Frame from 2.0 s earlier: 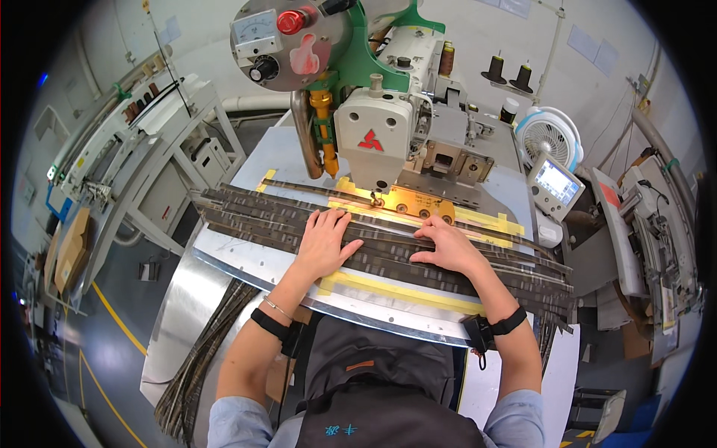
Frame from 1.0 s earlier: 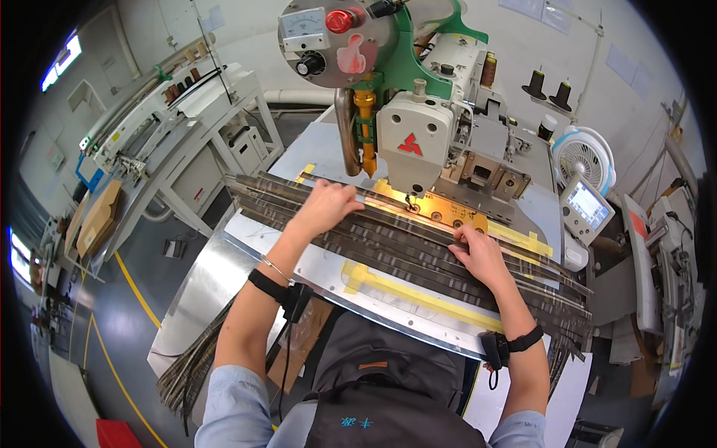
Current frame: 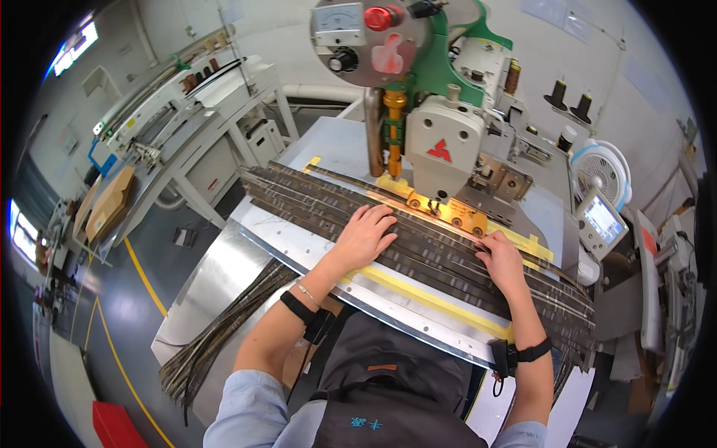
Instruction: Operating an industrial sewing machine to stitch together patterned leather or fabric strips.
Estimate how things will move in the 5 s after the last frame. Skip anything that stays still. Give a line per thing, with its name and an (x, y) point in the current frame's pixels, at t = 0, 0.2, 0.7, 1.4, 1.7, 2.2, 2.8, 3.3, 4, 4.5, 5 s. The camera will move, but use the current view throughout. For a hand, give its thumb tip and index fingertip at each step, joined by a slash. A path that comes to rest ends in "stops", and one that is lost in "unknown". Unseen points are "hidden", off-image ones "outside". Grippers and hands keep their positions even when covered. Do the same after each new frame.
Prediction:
left hand: (394, 236)/(394, 218) (389, 230)/(389, 218) (365, 222)/(373, 201) (387, 231)/(391, 213) (388, 231)/(391, 212) unknown
right hand: (478, 256)/(481, 247) (481, 258)/(483, 248) (482, 257)/(482, 250) (452, 274)/(463, 250) (446, 282)/(464, 250) (448, 280)/(464, 250) (454, 278)/(467, 250) (455, 279)/(468, 250) (454, 278)/(464, 248) (456, 279)/(467, 248) (461, 282)/(469, 252)

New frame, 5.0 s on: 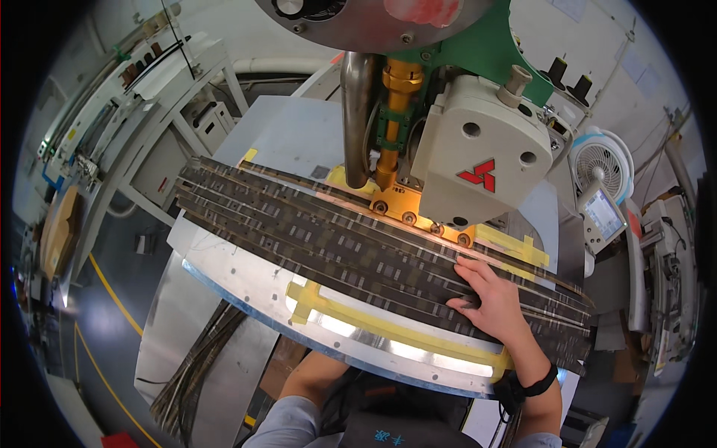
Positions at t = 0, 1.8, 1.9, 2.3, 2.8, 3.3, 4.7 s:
metal bobbin case: hidden (425, 366) (431, 366) (452, 358) (448, 332) (446, 331) (481, 299)
red-handled thread snips: hidden (459, 359) (463, 363) (487, 369) (480, 344) (480, 341) (506, 312)
left hand: (380, 318)/(381, 312) (412, 383)/(405, 383) (421, 383)/(414, 384) (441, 363)/(460, 349) (442, 348)/(457, 321) (452, 324)/(456, 315) (484, 298)/(480, 302)
right hand: (450, 305)/(461, 269) (436, 359)/(416, 354) (438, 366)/(418, 359) (471, 347)/(446, 359) (470, 311)/(450, 330) (460, 324)/(443, 326) (476, 310)/(483, 276)

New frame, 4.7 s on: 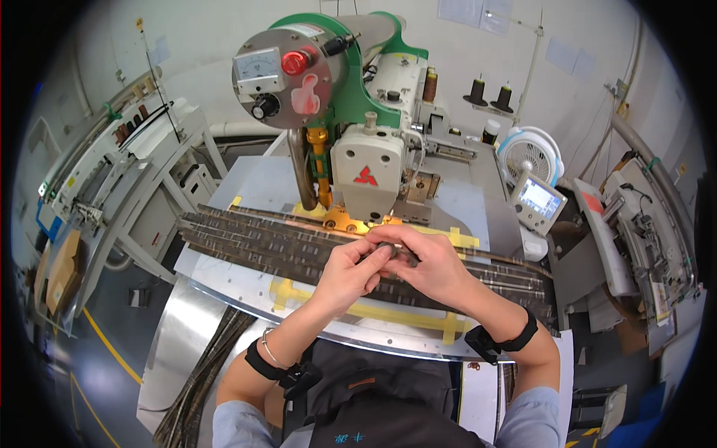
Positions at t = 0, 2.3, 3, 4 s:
metal bobbin case: (388, 251) (386, 201) (396, 191) (402, 194)
red-handled thread snips: (408, 256) (432, 76) (403, 75) (399, 76)
left hand: (387, 248)/(392, 257) (413, 190)/(403, 201) (429, 185)/(419, 189) (433, 186)/(422, 176)
right hand: (387, 260)/(379, 232) (419, 92)/(414, 77) (396, 97)/(397, 93) (395, 97)/(401, 91)

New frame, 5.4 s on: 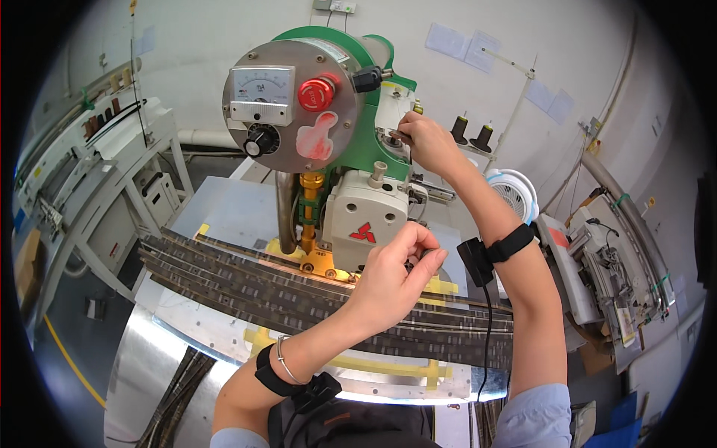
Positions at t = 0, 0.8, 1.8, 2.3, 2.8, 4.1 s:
metal bobbin case: (409, 267) (406, 271) (387, 254) (410, 237) (409, 231) hidden
red-handled thread snips: (401, 137) (417, 128) (402, 126) (404, 123) (405, 120) (402, 129)
left hand: (440, 254)/(431, 250) (425, 264)/(426, 263) (410, 240)/(413, 239) (427, 234)/(429, 232) (426, 225)/(428, 223) (434, 275)/(432, 266)

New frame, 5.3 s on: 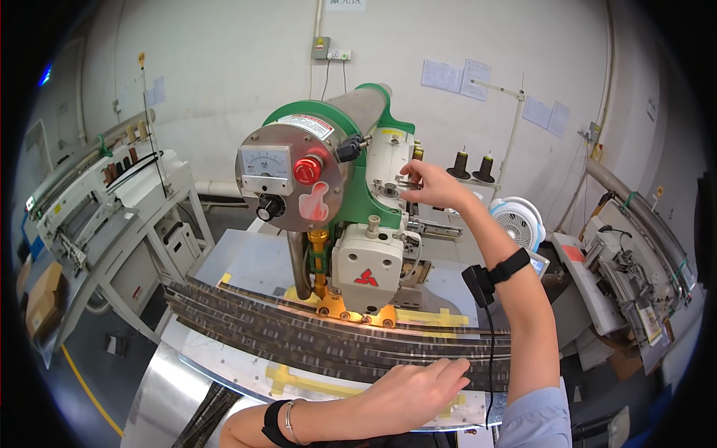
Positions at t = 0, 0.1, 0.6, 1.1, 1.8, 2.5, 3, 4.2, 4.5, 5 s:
red-handled thread snips: (408, 183) (410, 187) (399, 186) (417, 249) (446, 379) (462, 390) (456, 392) (455, 386) (449, 391) (451, 393)
left hand: (461, 386)/(462, 366) (464, 382)/(465, 361) (466, 382)/(468, 359) (424, 370)/(435, 353) (410, 367)/(418, 358) (425, 390)/(426, 384) (418, 386)/(420, 387) (415, 385)/(417, 387) (413, 384)/(414, 388) (410, 383)/(411, 389)
right hand: (407, 191)/(406, 179) (409, 197)/(409, 183) (391, 198)/(402, 182) (401, 188)/(415, 177) (416, 391)/(421, 373) (429, 390)/(431, 380) (431, 390)/(423, 380) (436, 381)/(421, 379) (426, 385)/(417, 377) (428, 387)/(418, 379)

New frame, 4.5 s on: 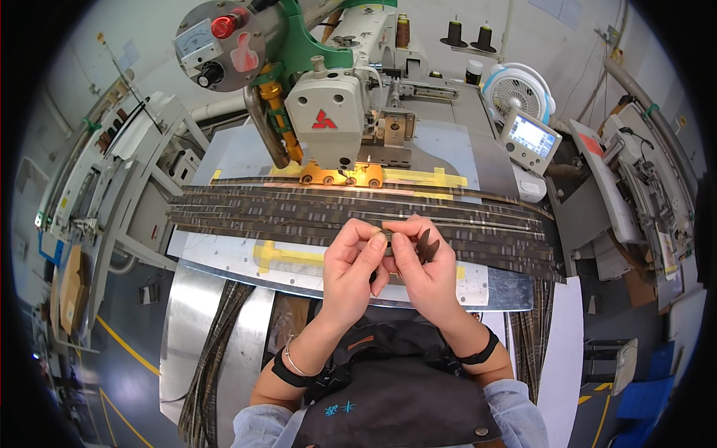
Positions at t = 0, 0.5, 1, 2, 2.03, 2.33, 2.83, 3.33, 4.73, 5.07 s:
red-handled thread snips: (426, 249) (428, 250) (431, 243) (430, 262) (429, 264) (429, 269) (429, 270) (428, 271) (445, 268) (437, 261)
left hand: (377, 235)/(382, 242) (373, 233)/(378, 243) (384, 244)/(387, 246) (371, 228)/(375, 239) (371, 228)/(375, 239) (379, 240)/(377, 243) (381, 247)/(374, 243) (366, 233)/(383, 245) (381, 239)/(400, 256) (380, 241)/(396, 243)
right hand: (395, 237)/(385, 229) (398, 241)/(385, 230) (396, 241)/(391, 233) (394, 247)/(398, 221) (390, 251)/(399, 222) (392, 248)/(397, 234) (396, 249)/(395, 245) (392, 258)/(391, 237) (396, 275)/(413, 242) (390, 260)/(394, 238)

